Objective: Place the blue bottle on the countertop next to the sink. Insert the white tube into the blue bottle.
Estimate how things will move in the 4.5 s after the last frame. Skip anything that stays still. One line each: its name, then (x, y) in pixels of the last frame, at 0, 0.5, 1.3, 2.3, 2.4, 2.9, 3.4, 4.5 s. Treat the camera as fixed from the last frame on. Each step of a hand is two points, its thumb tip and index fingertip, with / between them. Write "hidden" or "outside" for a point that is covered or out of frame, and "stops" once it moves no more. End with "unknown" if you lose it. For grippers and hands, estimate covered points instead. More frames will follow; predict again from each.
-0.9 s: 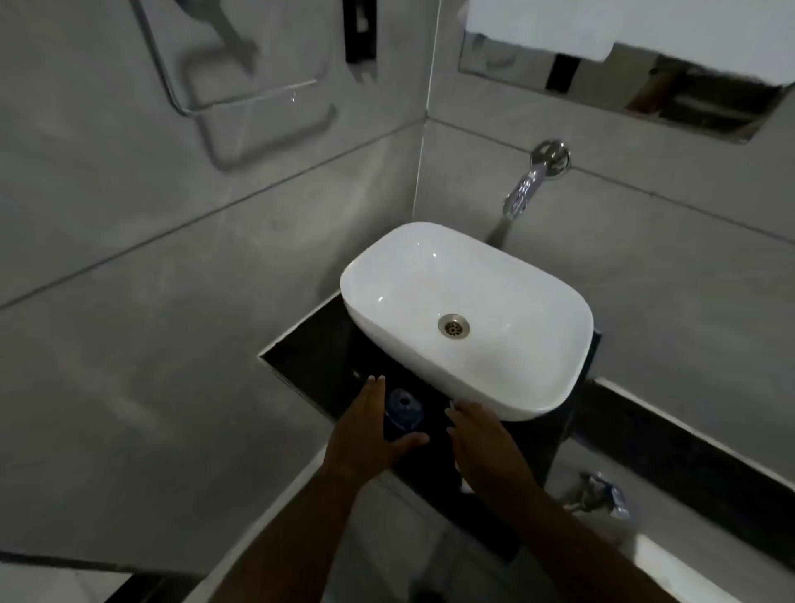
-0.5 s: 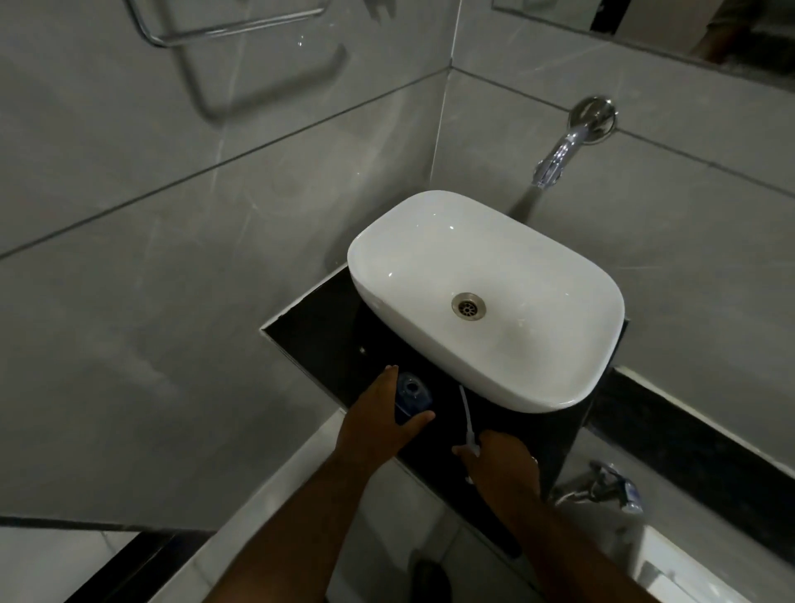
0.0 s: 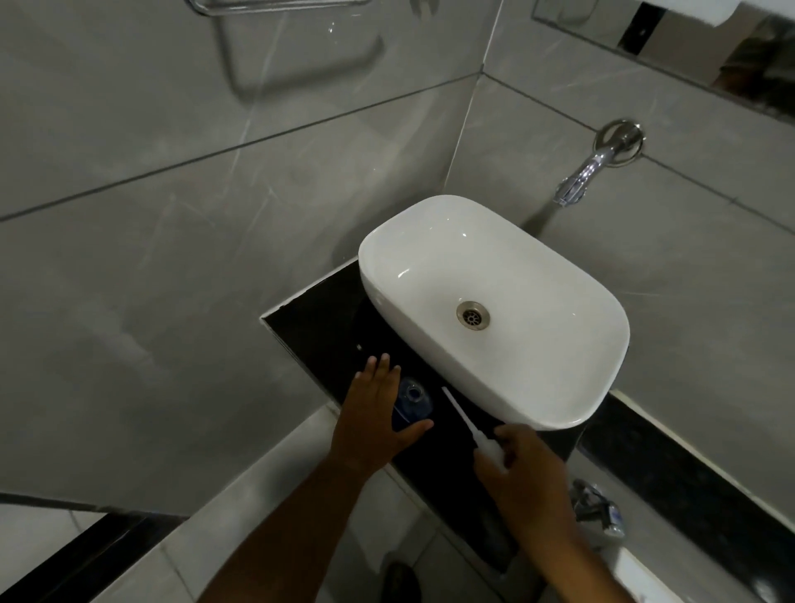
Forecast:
white pump with tube: (482, 440) (453, 383) (409, 393) (410, 386) (411, 388) (412, 391) stops
right hand: (478, 452)/(488, 440) (451, 388)/(451, 374) (407, 394)/(411, 387) (401, 382)/(426, 382) (399, 398)/(417, 384) (407, 409)/(401, 374) (409, 406)/(398, 378) (403, 395)/(403, 380)

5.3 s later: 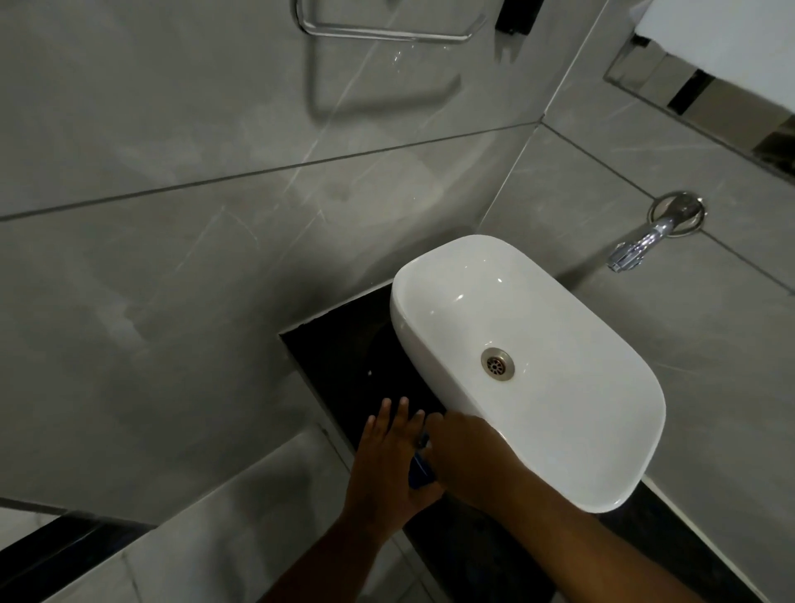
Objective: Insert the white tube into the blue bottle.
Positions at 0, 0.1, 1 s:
right hand: (424, 440)/(428, 433) (423, 439)/(431, 434) (444, 450)/(439, 423)

